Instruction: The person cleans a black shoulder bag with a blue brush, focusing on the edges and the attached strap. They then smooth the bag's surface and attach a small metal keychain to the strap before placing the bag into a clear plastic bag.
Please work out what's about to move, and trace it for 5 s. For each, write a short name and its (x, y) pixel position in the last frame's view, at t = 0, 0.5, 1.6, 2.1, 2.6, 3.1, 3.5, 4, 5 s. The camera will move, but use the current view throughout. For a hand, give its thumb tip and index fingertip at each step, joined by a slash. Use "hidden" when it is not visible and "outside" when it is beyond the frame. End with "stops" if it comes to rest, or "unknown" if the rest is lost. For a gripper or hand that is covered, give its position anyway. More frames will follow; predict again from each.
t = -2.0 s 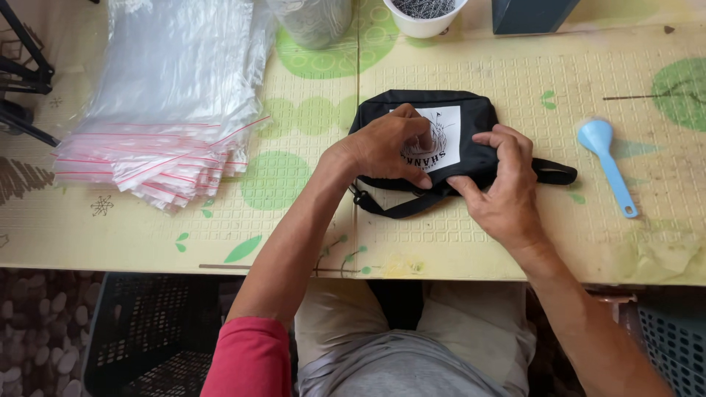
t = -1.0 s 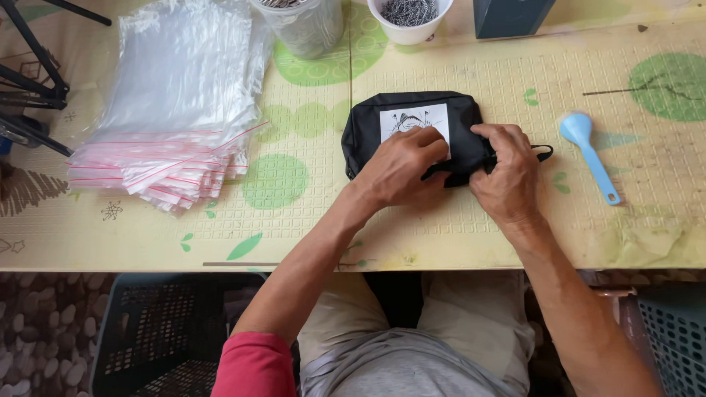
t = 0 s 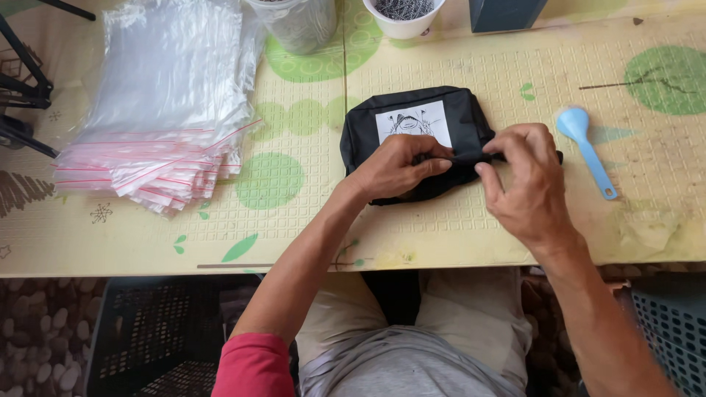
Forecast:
left hand: (448, 163)/(448, 163) (441, 147)/(439, 166) (412, 189)/(413, 179) (413, 185)/(415, 182) (400, 183)/(402, 185) (408, 194)/(404, 195) (410, 193)/(404, 189) (433, 181)/(427, 132) (405, 104)/(386, 97)
right hand: (484, 163)/(489, 148) (462, 180)/(468, 183) (416, 192)/(433, 184) (425, 181)/(431, 188) (469, 172)/(478, 185) (477, 153)/(482, 150) (431, 160)/(437, 127) (433, 160)/(437, 125) (391, 12)/(394, 6)

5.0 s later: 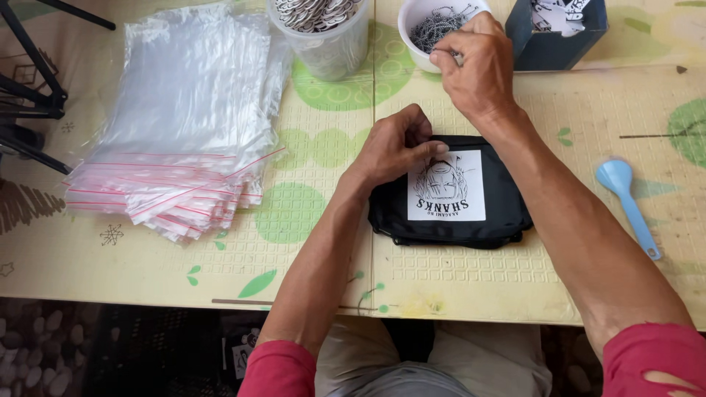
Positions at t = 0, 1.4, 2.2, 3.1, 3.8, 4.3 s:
small metal ball chain: (453, 56) (439, 120) (440, 129) (450, 134) (440, 133) (441, 130)
left hand: (444, 149)/(423, 140) (425, 113)/(404, 111) (433, 120)/(414, 117) (440, 125)/(425, 123) (436, 130)/(421, 124) (436, 126)/(420, 126)
right hand: (433, 52)/(436, 46) (460, 112)/(462, 119) (451, 119)/(448, 126) (450, 112)/(442, 129) (443, 134)/(443, 132) (450, 118)/(444, 115)

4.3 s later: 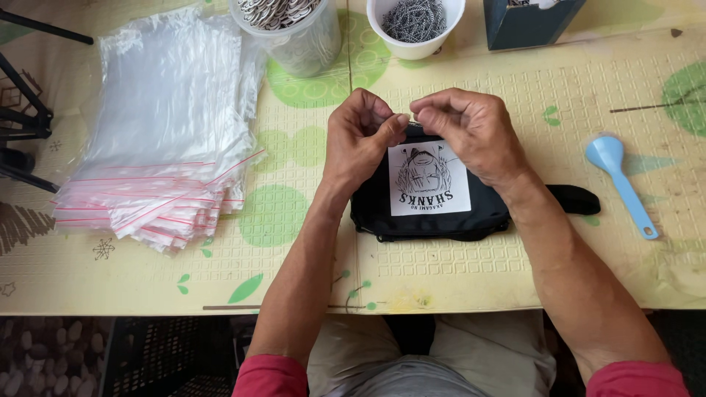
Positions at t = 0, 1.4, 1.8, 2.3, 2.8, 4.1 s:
small metal ball chain: (411, 120) (544, 223) (522, 229) stops
left hand: (406, 117)/(391, 118) (493, 225)/(507, 220) (481, 220)/(496, 219) (490, 228)/(500, 225) (491, 225)/(499, 223) (497, 223)/(499, 225)
right hand: (417, 107)/(412, 105) (550, 218)/(548, 220) (526, 230)/(527, 235) (524, 231)/(525, 234) (516, 230)/(519, 233) (522, 226)/(522, 221)

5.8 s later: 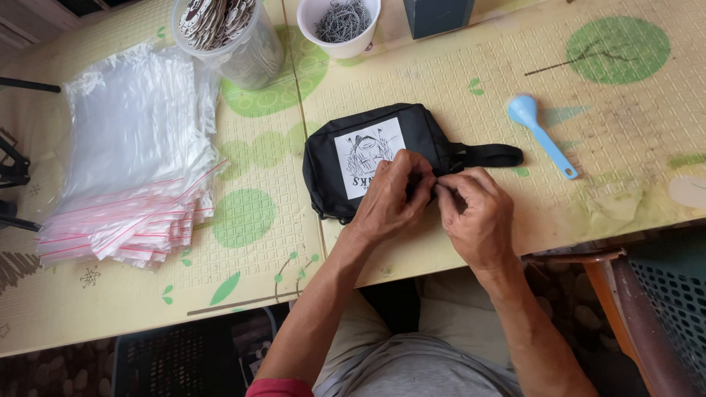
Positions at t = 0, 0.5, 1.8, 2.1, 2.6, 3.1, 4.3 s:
small metal ball chain: (436, 181) (434, 179) (448, 187) (449, 187) (454, 184) (452, 185) (447, 182)
skull and crossbones tag: hidden hidden hidden hidden (308, 92) (400, 165) (409, 187)
left hand: (431, 180)/(428, 172) (423, 171)/(421, 164) (204, 21)/outside (196, 18)/outside (278, 99)/(257, 83) (395, 174)/(393, 166) (400, 197)/(409, 186)

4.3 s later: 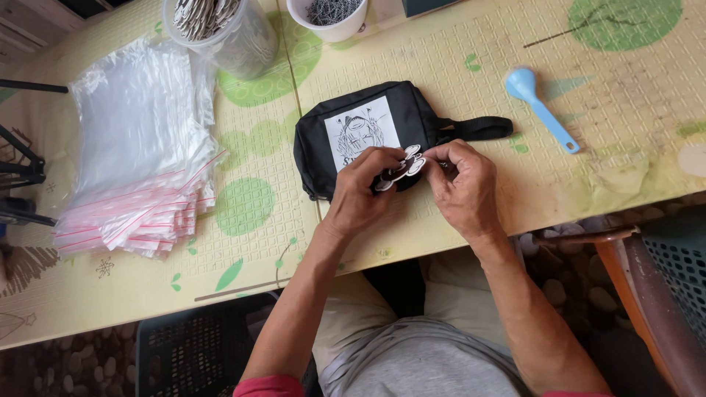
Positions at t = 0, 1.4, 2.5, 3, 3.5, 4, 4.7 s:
small metal ball chain: (439, 162) hidden (419, 156) (427, 162) (426, 166) (415, 165) (418, 160)
skull and crossbones tag: (400, 169) (418, 170) (401, 148) stops
left hand: (392, 179)/(399, 167) (410, 158)/(412, 161) (414, 169)/(417, 157) (413, 162)/(418, 155) stops
right hand: (423, 157)/(425, 159) (427, 151)/(420, 150) (418, 160)/(414, 162) (438, 148)/(429, 150) (438, 161)/(427, 155) (421, 165)/(413, 166) (426, 156)/(425, 156)

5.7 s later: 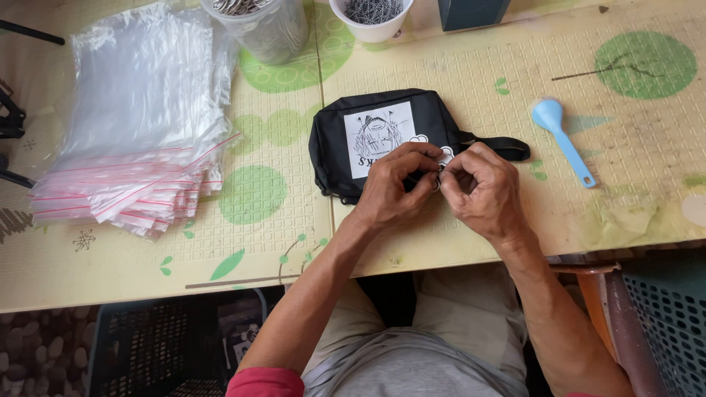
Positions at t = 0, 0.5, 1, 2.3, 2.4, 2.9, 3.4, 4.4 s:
small metal ball chain: (440, 170) (443, 170) (442, 169) (453, 167) (450, 164) (457, 166) (454, 169) (448, 162)
right hand: (444, 170)/(447, 176) (447, 168)/(451, 175) (448, 164)/(449, 170) (456, 173)/(456, 164) (452, 172)/(447, 166) (453, 170)/(450, 167) stops

